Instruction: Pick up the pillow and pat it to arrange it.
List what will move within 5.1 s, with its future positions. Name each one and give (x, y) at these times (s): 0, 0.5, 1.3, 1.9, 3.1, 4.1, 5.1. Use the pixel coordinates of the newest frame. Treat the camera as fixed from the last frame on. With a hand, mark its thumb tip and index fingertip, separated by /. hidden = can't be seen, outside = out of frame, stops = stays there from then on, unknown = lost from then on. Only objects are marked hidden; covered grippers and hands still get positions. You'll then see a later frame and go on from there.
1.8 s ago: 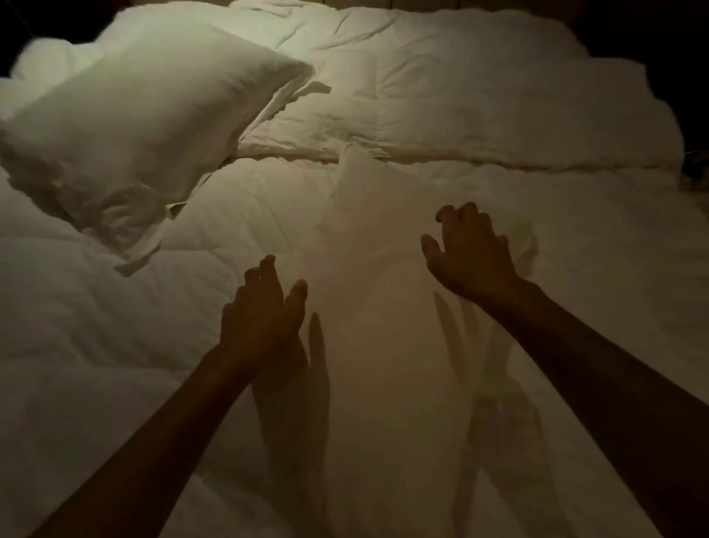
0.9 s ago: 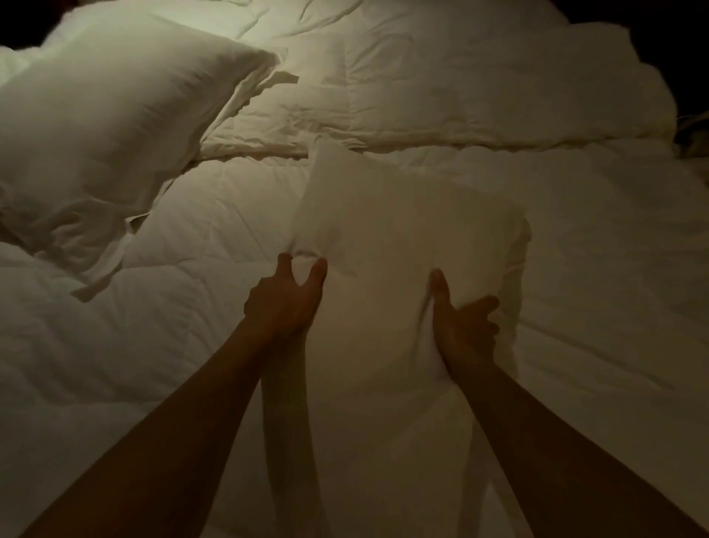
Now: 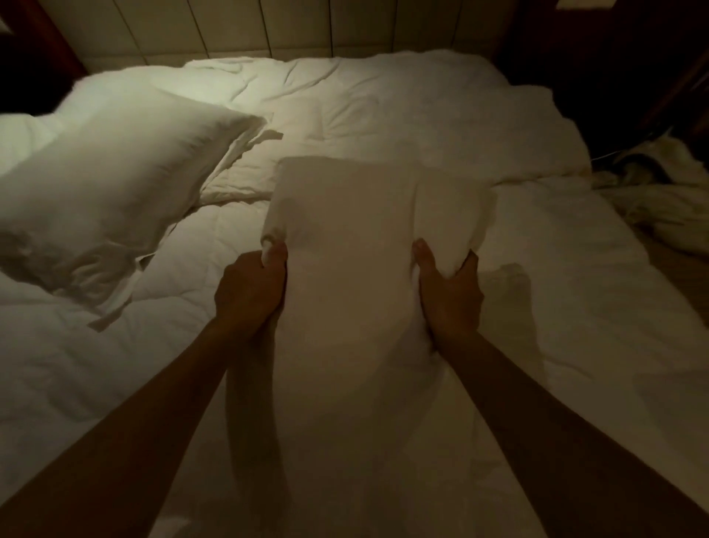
white pillow: (357, 333) (453, 287) hidden hidden hidden hidden hidden
left hand: (274, 238)/(271, 268) (278, 59)/(268, 133) unknown
right hand: (422, 238)/(460, 245) (653, 19)/(686, 83) unknown

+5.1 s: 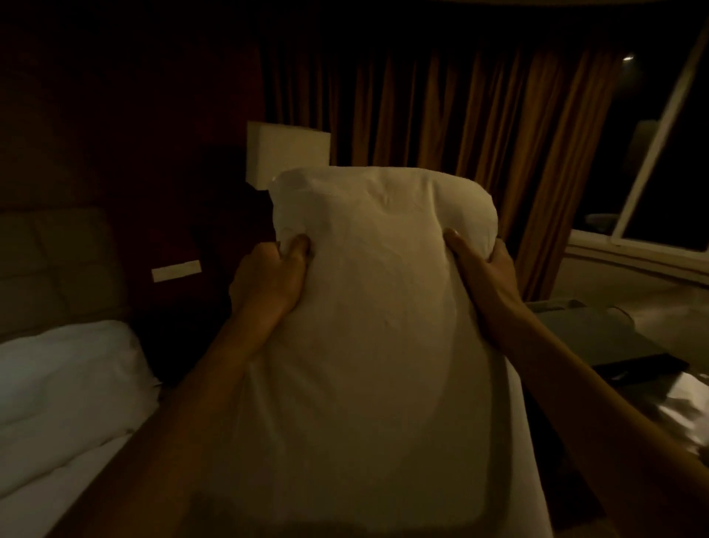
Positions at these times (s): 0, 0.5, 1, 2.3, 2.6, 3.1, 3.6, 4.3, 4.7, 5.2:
white pillow: (379, 355) (279, 313) (251, 279) (170, 228) (155, 222) (139, 201) (101, 202) (38, 209) (21, 214) (6, 218)
left hand: (303, 228)/(299, 258) (196, 207)/(201, 241) (156, 200)/(169, 230) (93, 167)/(92, 187) (84, 168)/(89, 185) (66, 153)/(76, 171) (27, 159)/(35, 176) outside outside outside
right hand: (452, 227)/(484, 230) (324, 195)/(354, 200) (275, 183)/(294, 187) (183, 157)/(201, 160) (166, 157)/(183, 159) (143, 144)/(157, 147) (100, 148)/(114, 150) (35, 156)/(53, 158) (18, 165)/(34, 169) (3, 181)/(17, 181)

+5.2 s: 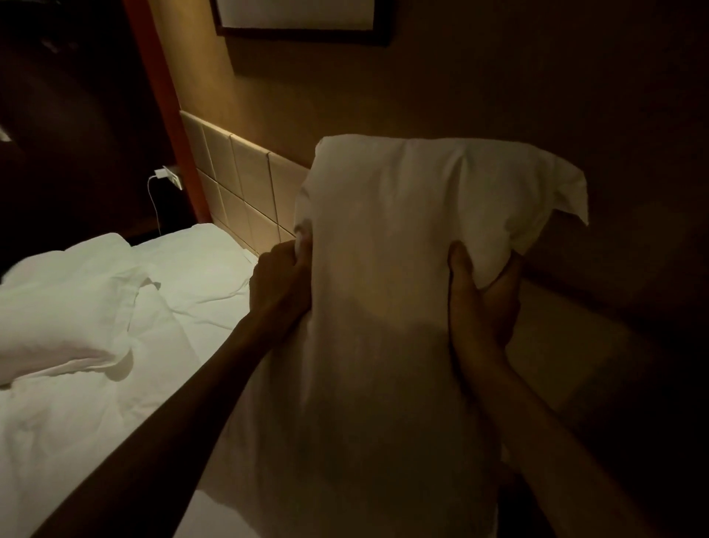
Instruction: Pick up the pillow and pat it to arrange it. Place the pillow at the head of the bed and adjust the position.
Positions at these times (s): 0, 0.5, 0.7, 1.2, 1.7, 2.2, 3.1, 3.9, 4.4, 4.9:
white pillow: (388, 344) (347, 355) (332, 369) (315, 406) (316, 428) (316, 434) (308, 442) (307, 446) (309, 452) (308, 456)
left hand: (306, 232)/(313, 267) (284, 268)/(290, 304) (278, 292)/(286, 323) (271, 349)/(271, 379) (279, 379)/(282, 403) (282, 383)/(283, 402) (261, 403)/(251, 404) (255, 416)/(249, 432) (256, 421)/(247, 435) (254, 427)/(247, 449)
right hand: (463, 243)/(509, 239) (409, 291)/(450, 287) (392, 317)/(433, 314) (363, 376)/(396, 372) (357, 399)/(385, 398) (354, 397)/(382, 399) (316, 370)/(328, 356) (258, 397)/(273, 396) (262, 403)/(281, 399) (265, 404)/(287, 400)

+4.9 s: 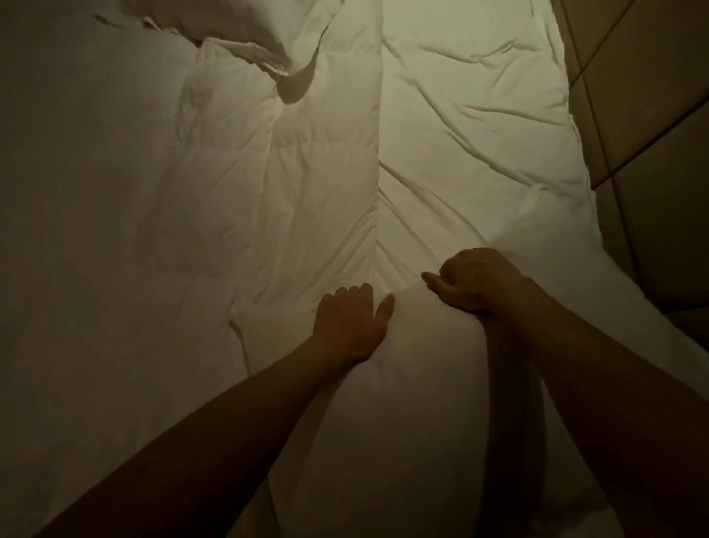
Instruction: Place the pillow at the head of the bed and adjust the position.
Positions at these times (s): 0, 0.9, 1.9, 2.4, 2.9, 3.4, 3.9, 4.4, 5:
white pillow: (438, 399) (461, 410) (586, 407) (664, 474) (649, 432) (674, 431) (666, 434) (680, 428) (700, 407)
left hand: (390, 295)/(366, 309) (455, 308)/(406, 324) (671, 266)/(571, 238) outside outside (708, 263)/outside outside outside outside
right hand: (424, 271)/(459, 288) (503, 288)/(520, 295) outside outside outside outside outside outside outside

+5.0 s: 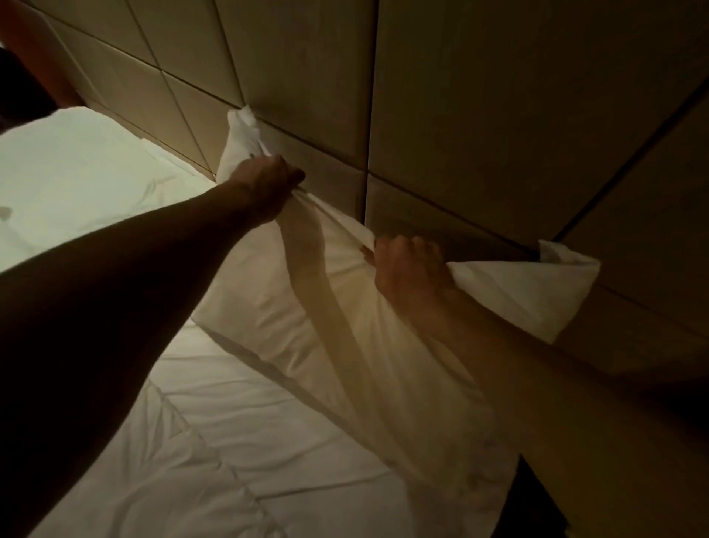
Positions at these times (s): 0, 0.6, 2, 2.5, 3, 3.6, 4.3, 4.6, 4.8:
white pillow: (360, 311) (370, 325) (373, 314) (357, 312) (350, 308) (350, 304) (352, 303) (357, 309) (358, 310)
left hand: (299, 177)/(298, 184) (313, 216)/(321, 192) (462, 283)/(468, 251) (576, 339)/(583, 301) (578, 327)/(572, 272) (575, 290)/(596, 272) (600, 293)/(612, 277) (616, 303)/(632, 295) (624, 310)/(632, 304)
right hand: (368, 245)/(382, 255) (378, 257)/(401, 245) (487, 309)/(507, 304) (564, 384)/(586, 368) (503, 419)/(521, 391) (475, 445)/(489, 435) (466, 459)/(478, 441) (457, 479)/(465, 447) (455, 479)/(477, 442)

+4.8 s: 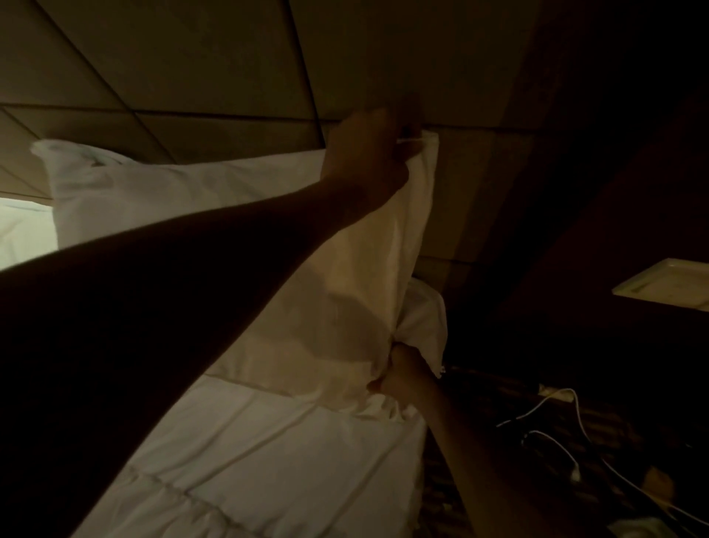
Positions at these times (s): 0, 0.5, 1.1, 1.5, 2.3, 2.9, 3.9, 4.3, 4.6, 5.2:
white pillow: (244, 272) (241, 268) (249, 276) (255, 279) (268, 268) (268, 268) (268, 268) (268, 268) (240, 268) (234, 269)
left hand: (407, 138)/(414, 130) (396, 106)/(405, 90) (420, 132)/(423, 128) (422, 136)/(427, 129) (294, 166)/(287, 142) (50, 223)/(26, 205) outside (36, 297)/(36, 293) (73, 282)/(76, 280) (71, 265)/(67, 263)
right hand: (362, 385)/(384, 343) (368, 368)/(383, 339) (372, 348)/(390, 306) (400, 337)/(408, 316) (331, 263)/(351, 236) (88, 247)/(99, 222) outside (39, 222)/(33, 215) (56, 226)/(63, 214) (58, 203)/(52, 199)

